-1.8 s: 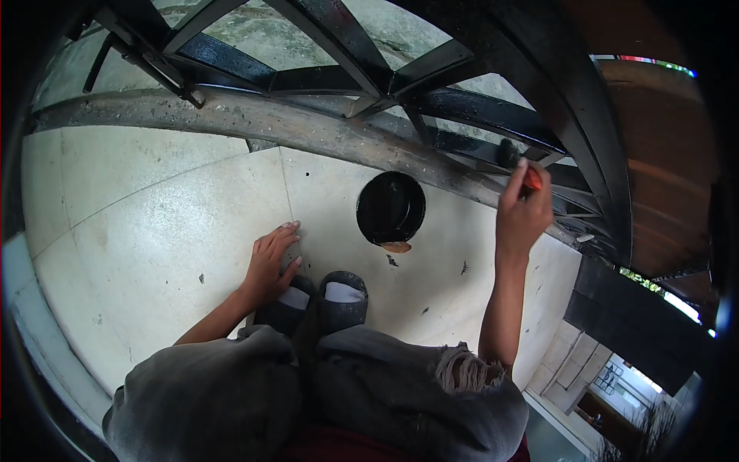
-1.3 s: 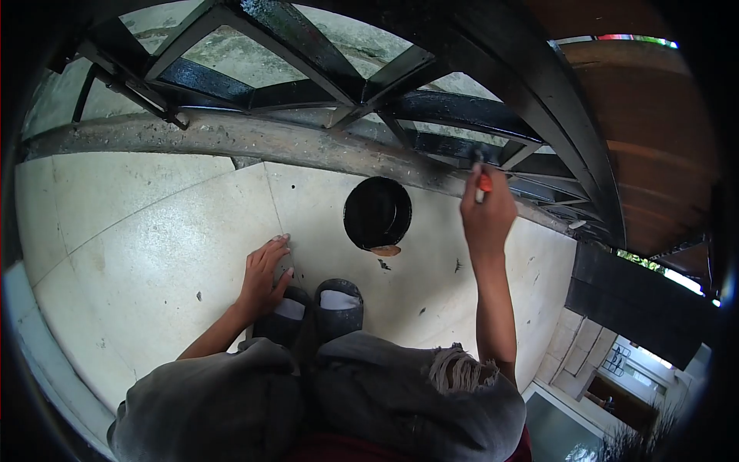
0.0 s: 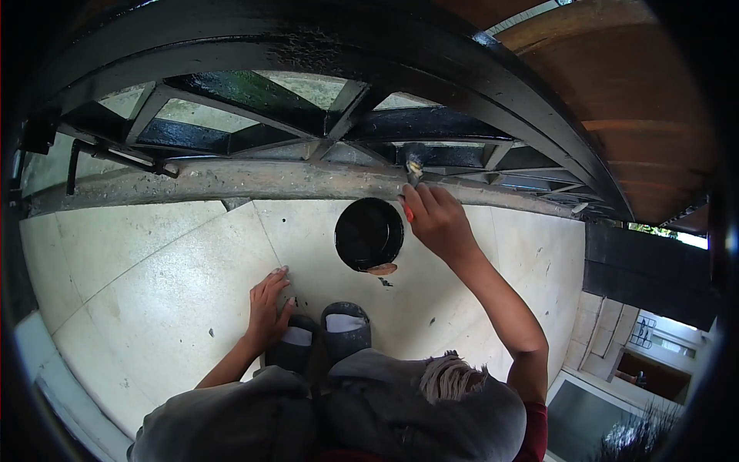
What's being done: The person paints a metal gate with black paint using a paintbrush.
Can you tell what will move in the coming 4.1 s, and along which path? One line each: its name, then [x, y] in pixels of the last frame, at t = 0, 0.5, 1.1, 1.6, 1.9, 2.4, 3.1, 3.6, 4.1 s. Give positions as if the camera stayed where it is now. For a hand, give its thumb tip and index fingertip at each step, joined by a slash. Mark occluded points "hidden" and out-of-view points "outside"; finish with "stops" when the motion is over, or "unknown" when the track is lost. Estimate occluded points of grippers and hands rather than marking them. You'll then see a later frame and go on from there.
paintbrush with orange-tipped handle: [412, 185] [409, 195] [452, 181] [450, 179] [448, 173] [448, 168] [452, 170] [443, 174] [445, 178]
right hand: [405, 203]/[407, 189] [412, 219]/[409, 205] [446, 187]/[453, 180] [434, 197]/[436, 186] [426, 185]/[436, 183] [428, 186]/[435, 185] [437, 184]/[441, 183] [429, 181]/[443, 184] [447, 180]/[459, 174]

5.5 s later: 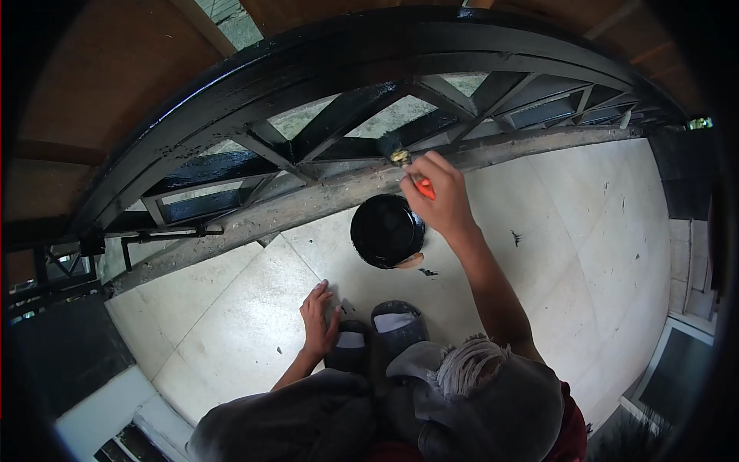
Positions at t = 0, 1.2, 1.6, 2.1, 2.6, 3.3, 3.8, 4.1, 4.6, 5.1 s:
paintbrush with orange-tipped handle: [408, 167] [415, 175] [411, 167] [425, 173] [434, 190] [423, 181] [424, 206] [411, 214] [391, 240] [404, 237]
right hand: [408, 177]/[412, 172] [419, 170]/[432, 178] [411, 176]/[421, 187] [425, 175]/[436, 185] [435, 198]/[443, 196] [422, 197]/[429, 190] [429, 216]/[435, 210] [419, 221]/[424, 213] [390, 236]/[402, 238] [402, 228]/[415, 235]

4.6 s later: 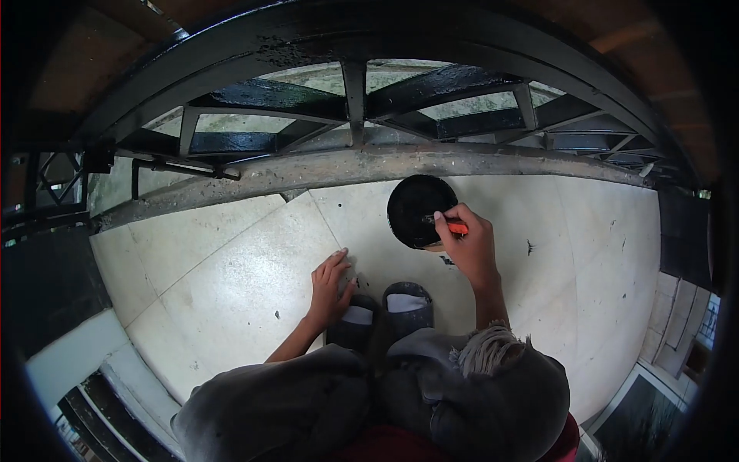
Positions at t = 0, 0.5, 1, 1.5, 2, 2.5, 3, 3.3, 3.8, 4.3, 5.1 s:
paintbrush with orange-tipped handle: [436, 221] [454, 220] [474, 216] [474, 224] [489, 228] [355, 208] [314, 173] [314, 164] [324, 167] [318, 168] [332, 167]
left hand: [353, 282]/[349, 265] [352, 282]/[350, 265] [299, 286]/[301, 279] [309, 291]/[304, 279] stops
right hand: [437, 216]/[448, 221] [455, 211]/[465, 221] [484, 198]/[489, 214] [483, 212]/[484, 226] [500, 228]/[497, 240] [369, 220]/[366, 206] [318, 187]/[317, 172] [322, 171]/[321, 159] [330, 174]/[331, 162] [318, 174]/[323, 167] [329, 170]/[339, 173]

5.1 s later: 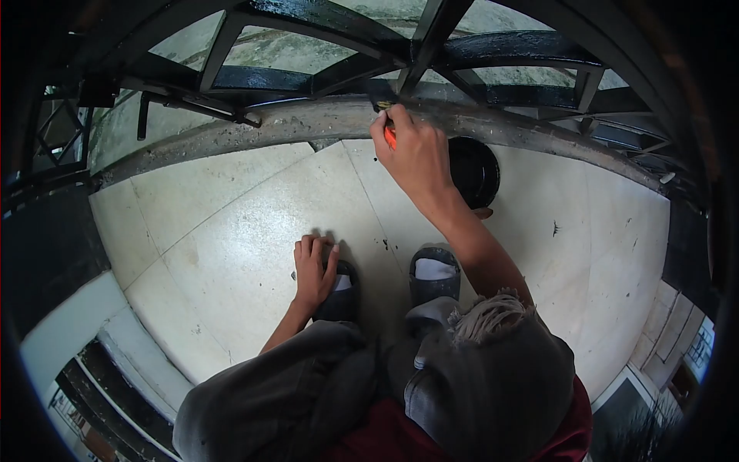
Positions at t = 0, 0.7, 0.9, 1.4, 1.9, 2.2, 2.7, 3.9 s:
paintbrush with orange-tipped handle: [385, 113] [383, 110] [389, 102] [392, 109] [357, 119] [358, 120] [345, 126] [403, 118]
right hand: [381, 116]/[391, 121] [372, 114]/[384, 126] [366, 109]/[383, 122] [384, 117]/[394, 127] [351, 136]/[366, 128] [355, 138]/[369, 135] [346, 144]/[358, 138] [398, 122]/[411, 121]

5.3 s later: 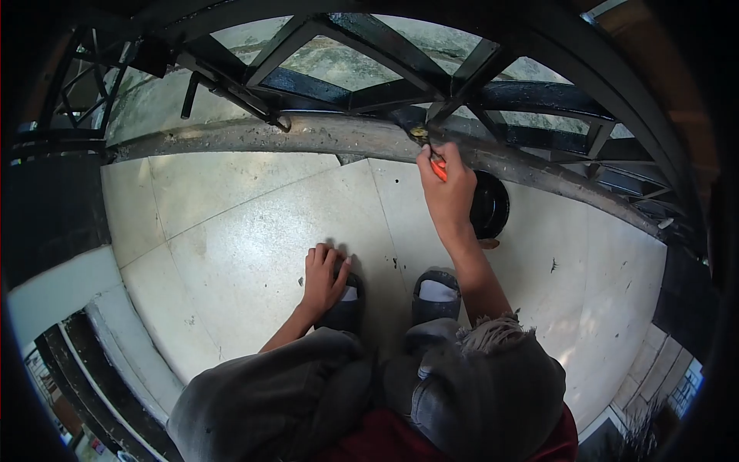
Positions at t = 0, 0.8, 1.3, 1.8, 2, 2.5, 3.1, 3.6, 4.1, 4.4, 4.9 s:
paintbrush with orange-tipped handle: [424, 142] [423, 145] [410, 144] [418, 134] [388, 143] [422, 137] [429, 143] [419, 138] [410, 139] [416, 130] [419, 142]
right hand: [419, 150]/[431, 154] [419, 157]/[432, 156] [411, 154]/[422, 151] [411, 155]/[417, 151] [391, 164]/[397, 160] [421, 144]/[432, 143] [433, 149]/[440, 153] [415, 143]/[424, 142] [405, 140]/[417, 145] [404, 134]/[418, 145] [408, 158]/[419, 161]

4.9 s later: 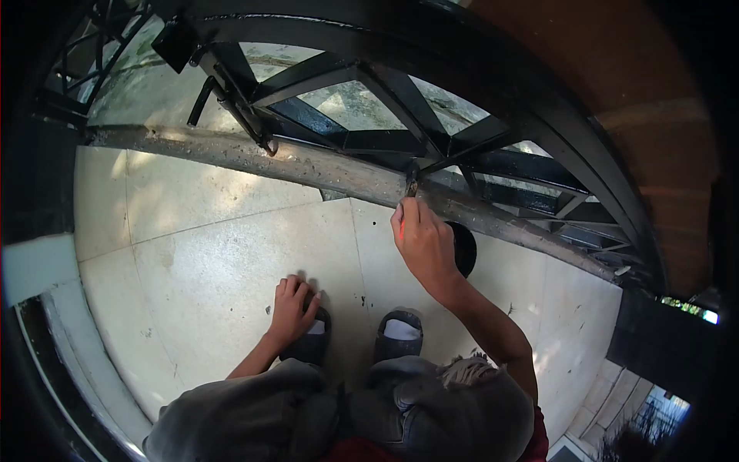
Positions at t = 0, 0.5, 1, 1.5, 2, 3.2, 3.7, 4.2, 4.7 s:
paintbrush with orange-tipped handle: [410, 194] [395, 176] [389, 183] [373, 208] [371, 229] [365, 181] [374, 175] stops
left hand: [317, 296]/[311, 290] [316, 299]/[311, 292] [317, 299]/[311, 292] [316, 297]/[311, 292] [378, 244]/[386, 249] [361, 190]/[361, 174] [369, 184]/[375, 166] [376, 186]/[380, 170] [376, 182]/[377, 167]
right hand: [398, 207]/[408, 212] [387, 189]/[384, 188] [378, 196]/[378, 193] [367, 224]/[374, 217] [364, 258]/[376, 242] [389, 322]/[393, 308] stops

